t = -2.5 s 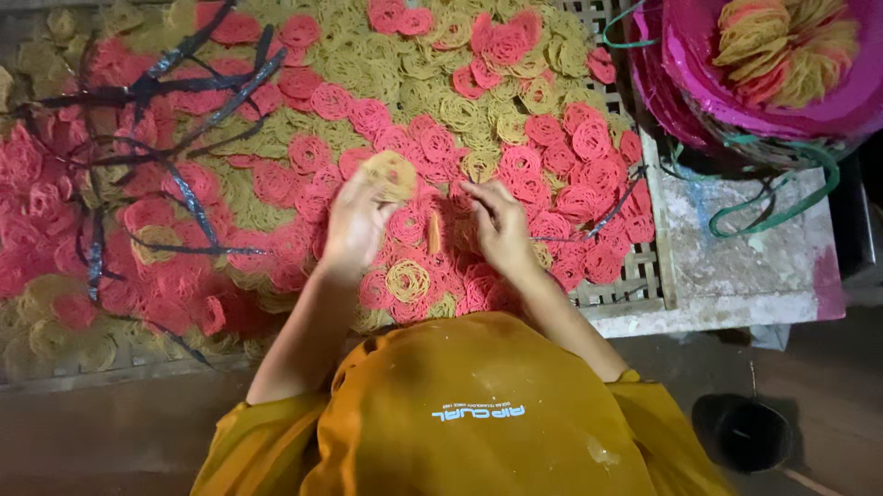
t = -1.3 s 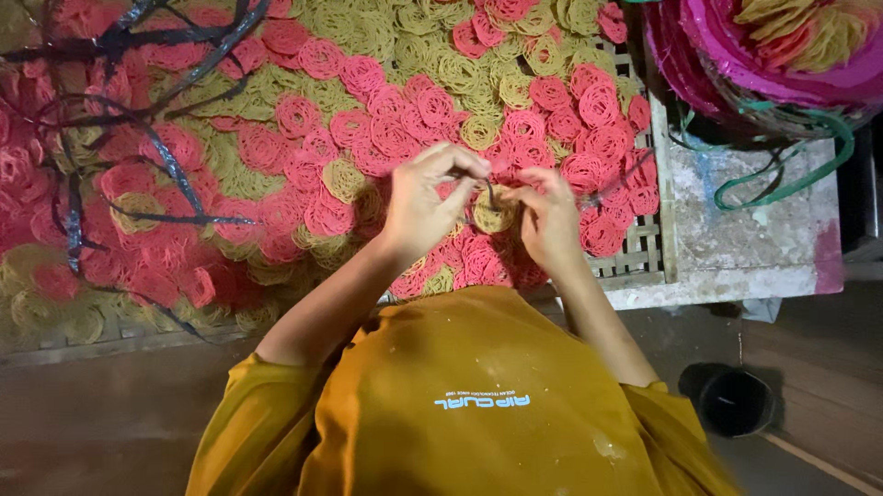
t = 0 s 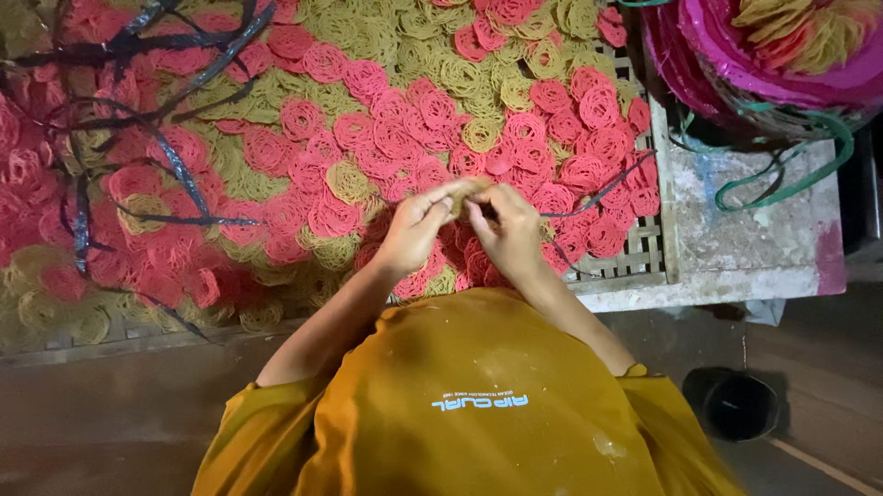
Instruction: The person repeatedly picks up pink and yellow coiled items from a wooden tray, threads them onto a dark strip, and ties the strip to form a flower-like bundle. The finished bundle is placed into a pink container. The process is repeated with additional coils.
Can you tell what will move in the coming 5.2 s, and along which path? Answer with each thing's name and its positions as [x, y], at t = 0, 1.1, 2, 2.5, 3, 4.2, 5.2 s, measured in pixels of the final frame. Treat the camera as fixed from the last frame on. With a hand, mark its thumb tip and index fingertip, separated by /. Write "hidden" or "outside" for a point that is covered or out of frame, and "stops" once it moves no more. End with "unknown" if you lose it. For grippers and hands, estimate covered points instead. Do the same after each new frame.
dark plastic strip: [573, 211] [588, 227] [562, 210] [461, 184] [535, 218] [458, 189] [526, 162]
bunch of threaded yellow coils: [464, 201] [499, 205] [525, 190] [499, 215] [531, 188] [494, 187] [485, 196]
left hand: [449, 201]/[465, 175] [471, 193]/[460, 144] [452, 188]/[451, 197] [288, 85]/[305, 95] [91, 55]/[60, 37] [439, 191]/[450, 188] [486, 136]/[507, 107]
right hand: [471, 200]/[475, 193] [488, 227]/[487, 181] [531, 200]/[516, 166] [502, 237]/[495, 203] [509, 207]/[514, 175] [508, 200]/[507, 174] [524, 162]/[513, 157]

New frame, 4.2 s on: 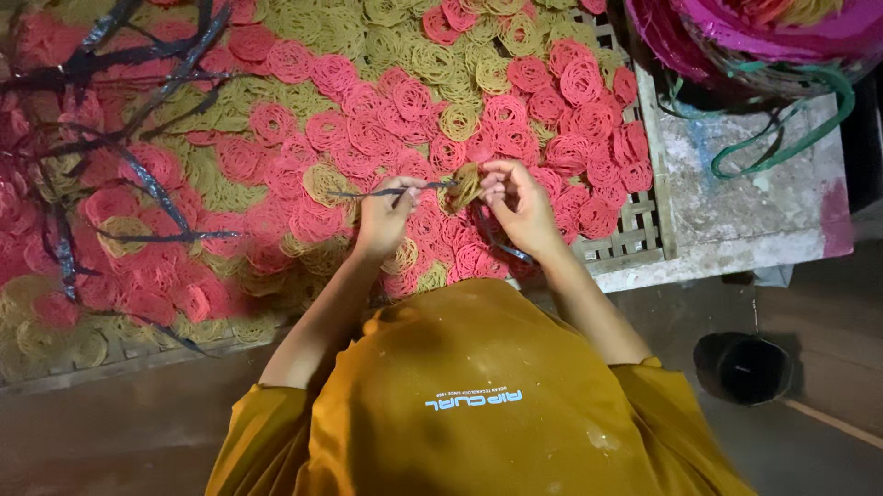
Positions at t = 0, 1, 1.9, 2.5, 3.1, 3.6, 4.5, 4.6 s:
dark plastic strip: [435, 185] [499, 153] [479, 186] [547, 227] [454, 167] [512, 139] [478, 150] [480, 156]
bunch of threaded yellow coils: [465, 185] [450, 198] [450, 198] [450, 198] [464, 199] [470, 189] stops
yellow coil: hidden [454, 117] [431, 154] [445, 170] [465, 184] hidden hidden hidden
left hand: [416, 189]/[428, 184] [458, 128]/[476, 95] [422, 170]/[435, 138] [426, 181]/[447, 157] [436, 150]/[445, 142] [407, 95]/[422, 68] [422, 123]/[442, 106] [434, 134]/[455, 117]
right hand: [487, 193]/[483, 165] [497, 153]/[486, 148] [459, 169]/[461, 179] [447, 174]/[447, 179] [497, 194]/[485, 182] [517, 146]/[512, 151] [463, 144]/[467, 142] [461, 147]/[465, 143]

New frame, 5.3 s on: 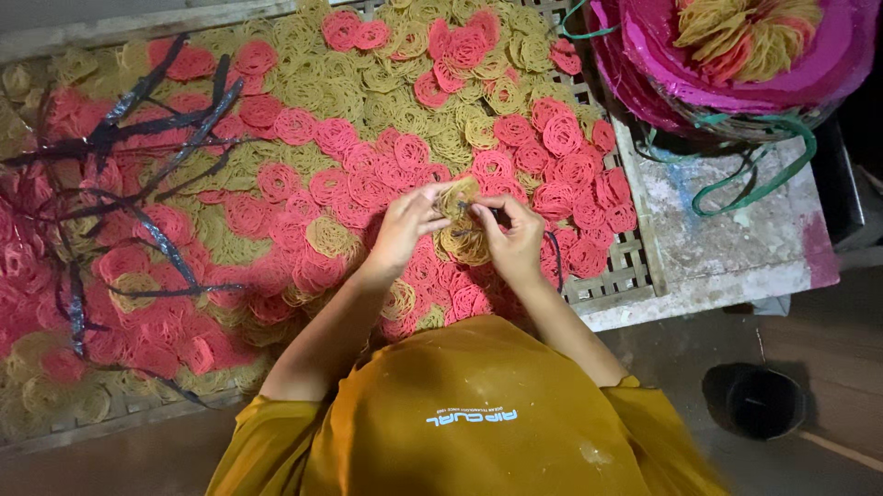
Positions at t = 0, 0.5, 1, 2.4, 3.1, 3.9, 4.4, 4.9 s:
dark plastic strip: [499, 216] [493, 216] [493, 210] [446, 191] [499, 183] [488, 206] [479, 190] [467, 184]
yellow coil: [458, 198] [458, 198] [467, 214] hidden hidden hidden hidden hidden
yellow coil: hidden hidden hidden hidden [463, 140] [456, 201] hidden hidden
left hand: [441, 195]/[457, 181] [446, 213]/[459, 187] [450, 208]/[461, 203] [443, 195]/[455, 180] [461, 126]/[464, 114] [443, 198]/[457, 187] [474, 151]/[483, 124] [400, 114]/[399, 115]
right hand: [478, 205]/[475, 201] [475, 203]/[474, 200] [513, 217]/[496, 189] [470, 222]/[472, 182] [498, 178]/[499, 177] [476, 199]/[477, 188] [483, 188]/[478, 177] [473, 190]/[468, 178]

